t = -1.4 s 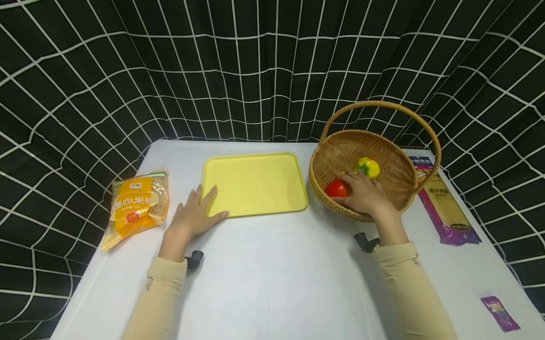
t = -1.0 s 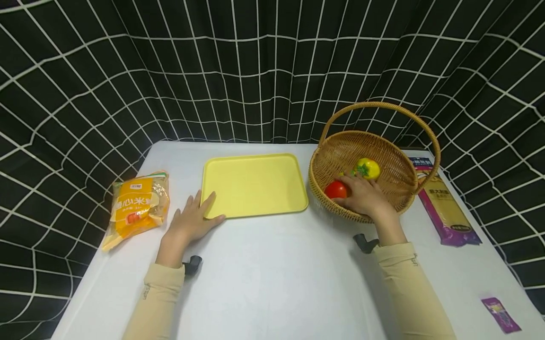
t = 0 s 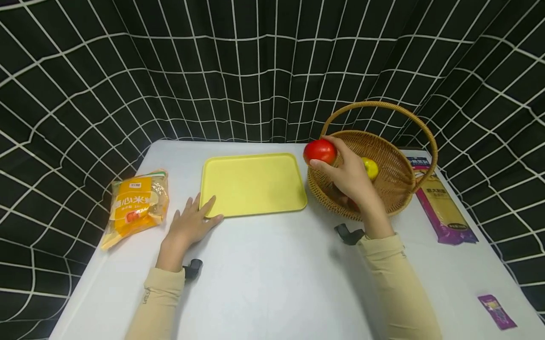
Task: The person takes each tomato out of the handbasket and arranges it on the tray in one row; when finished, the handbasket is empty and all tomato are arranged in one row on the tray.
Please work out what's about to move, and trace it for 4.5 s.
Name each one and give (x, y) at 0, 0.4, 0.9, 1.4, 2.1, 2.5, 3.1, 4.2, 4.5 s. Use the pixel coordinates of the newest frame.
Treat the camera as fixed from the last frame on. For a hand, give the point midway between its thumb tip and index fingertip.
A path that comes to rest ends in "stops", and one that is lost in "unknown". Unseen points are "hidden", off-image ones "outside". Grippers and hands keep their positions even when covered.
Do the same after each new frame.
red tomato: (320, 152) (267, 152) (229, 166) (219, 179) stops
right hand: (322, 148) (270, 147) (234, 161) (223, 176) (228, 171) (249, 146) (334, 135) (363, 168) (363, 171)

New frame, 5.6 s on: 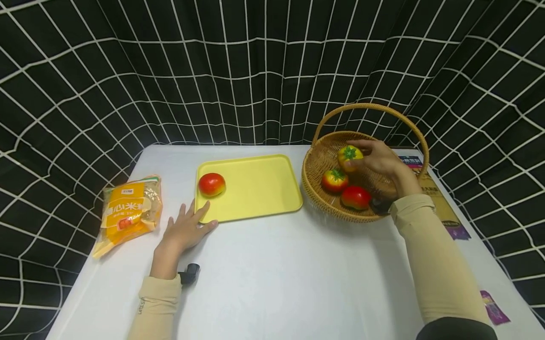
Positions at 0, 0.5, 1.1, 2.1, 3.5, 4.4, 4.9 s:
yellow tomato with green stem: (350, 158) (330, 150) (293, 149) (241, 179) (236, 180) stops
right hand: (351, 152) (332, 145) (293, 144) (241, 172) (257, 142) (331, 149) (335, 156)

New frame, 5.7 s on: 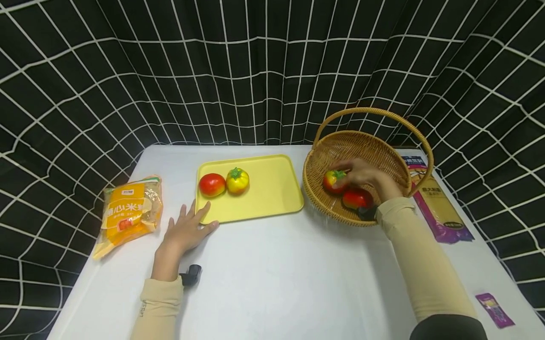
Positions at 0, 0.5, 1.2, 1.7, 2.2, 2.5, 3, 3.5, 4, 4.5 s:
red-yellow tomato with green stem: (335, 182) (335, 181) (337, 170) (336, 160) (328, 154) (311, 152) (279, 160) (267, 170) (263, 177) (261, 179)
right hand: (337, 178) (336, 176) (338, 165) (336, 156) (328, 150) (312, 149) (279, 154) (267, 165) (264, 171) (262, 173)

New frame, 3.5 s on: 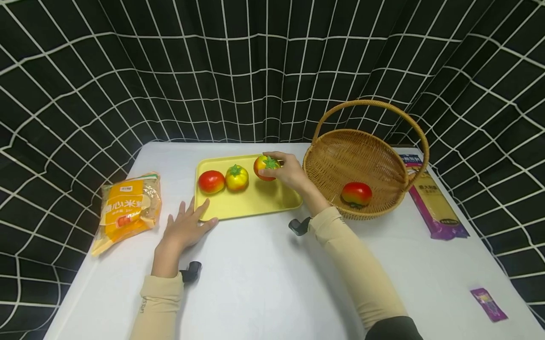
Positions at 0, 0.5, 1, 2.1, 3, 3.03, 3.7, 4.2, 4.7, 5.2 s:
red-yellow tomato with green stem: (267, 167) (263, 174) stops
right hand: (267, 162) (263, 169) (261, 170) (260, 172) (267, 144) (268, 143) (303, 124) (334, 138) (343, 157) (351, 170)

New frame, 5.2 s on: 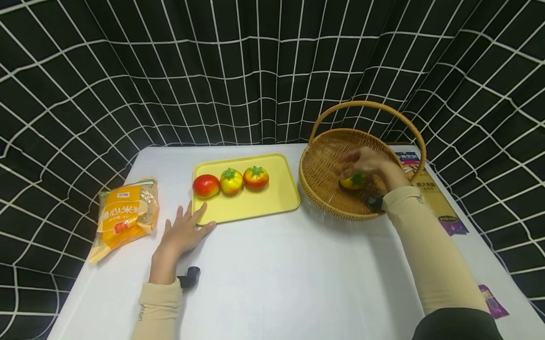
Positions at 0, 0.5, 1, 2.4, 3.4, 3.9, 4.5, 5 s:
yellow-topped red tomato with green stem: (353, 179) (350, 179) (349, 178) (343, 159) (325, 145) (296, 153) (277, 158) (274, 168)
right hand: (347, 169) (348, 178) (350, 180) (340, 156) (322, 136) (297, 143) (279, 149) (279, 159)

